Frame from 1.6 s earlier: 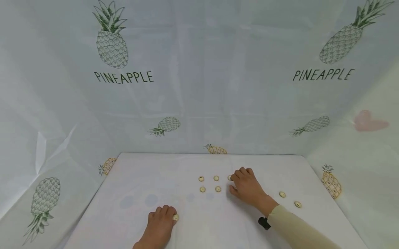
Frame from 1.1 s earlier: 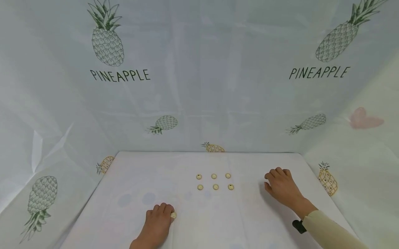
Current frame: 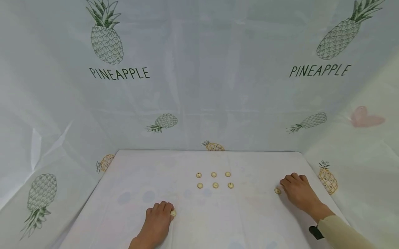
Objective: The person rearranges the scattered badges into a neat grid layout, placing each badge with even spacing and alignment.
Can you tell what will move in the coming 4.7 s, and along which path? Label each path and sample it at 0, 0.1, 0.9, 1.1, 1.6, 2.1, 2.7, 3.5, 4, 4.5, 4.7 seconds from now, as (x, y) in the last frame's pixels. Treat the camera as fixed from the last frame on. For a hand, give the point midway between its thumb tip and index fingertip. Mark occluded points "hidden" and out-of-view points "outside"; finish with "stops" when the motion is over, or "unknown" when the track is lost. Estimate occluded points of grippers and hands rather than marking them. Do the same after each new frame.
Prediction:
round cream badge: (277, 191) (277, 191) (276, 191) (269, 188) (239, 195) (232, 199) stops
right hand: (286, 190) (286, 191) (279, 194) (274, 192) (243, 198) (235, 202) (236, 202) (237, 200) (257, 196) (295, 199) (300, 203)

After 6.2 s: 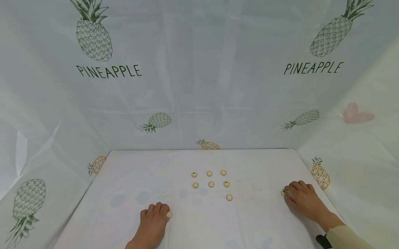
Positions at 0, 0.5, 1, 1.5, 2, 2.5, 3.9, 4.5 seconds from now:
round cream badge with dark mark: (284, 193) (283, 193) (261, 190) (235, 192) (217, 196) (213, 197) stops
round cream badge: (169, 214) (168, 215) (168, 215) (169, 214) (168, 215) (169, 214) (168, 214) (194, 201)
left hand: (169, 221) (168, 221) (169, 220) (169, 220) (169, 221) (169, 221) (168, 220) (191, 205)
right hand: (289, 198) (286, 198) (266, 195) (239, 195) (221, 199) (216, 201) stops

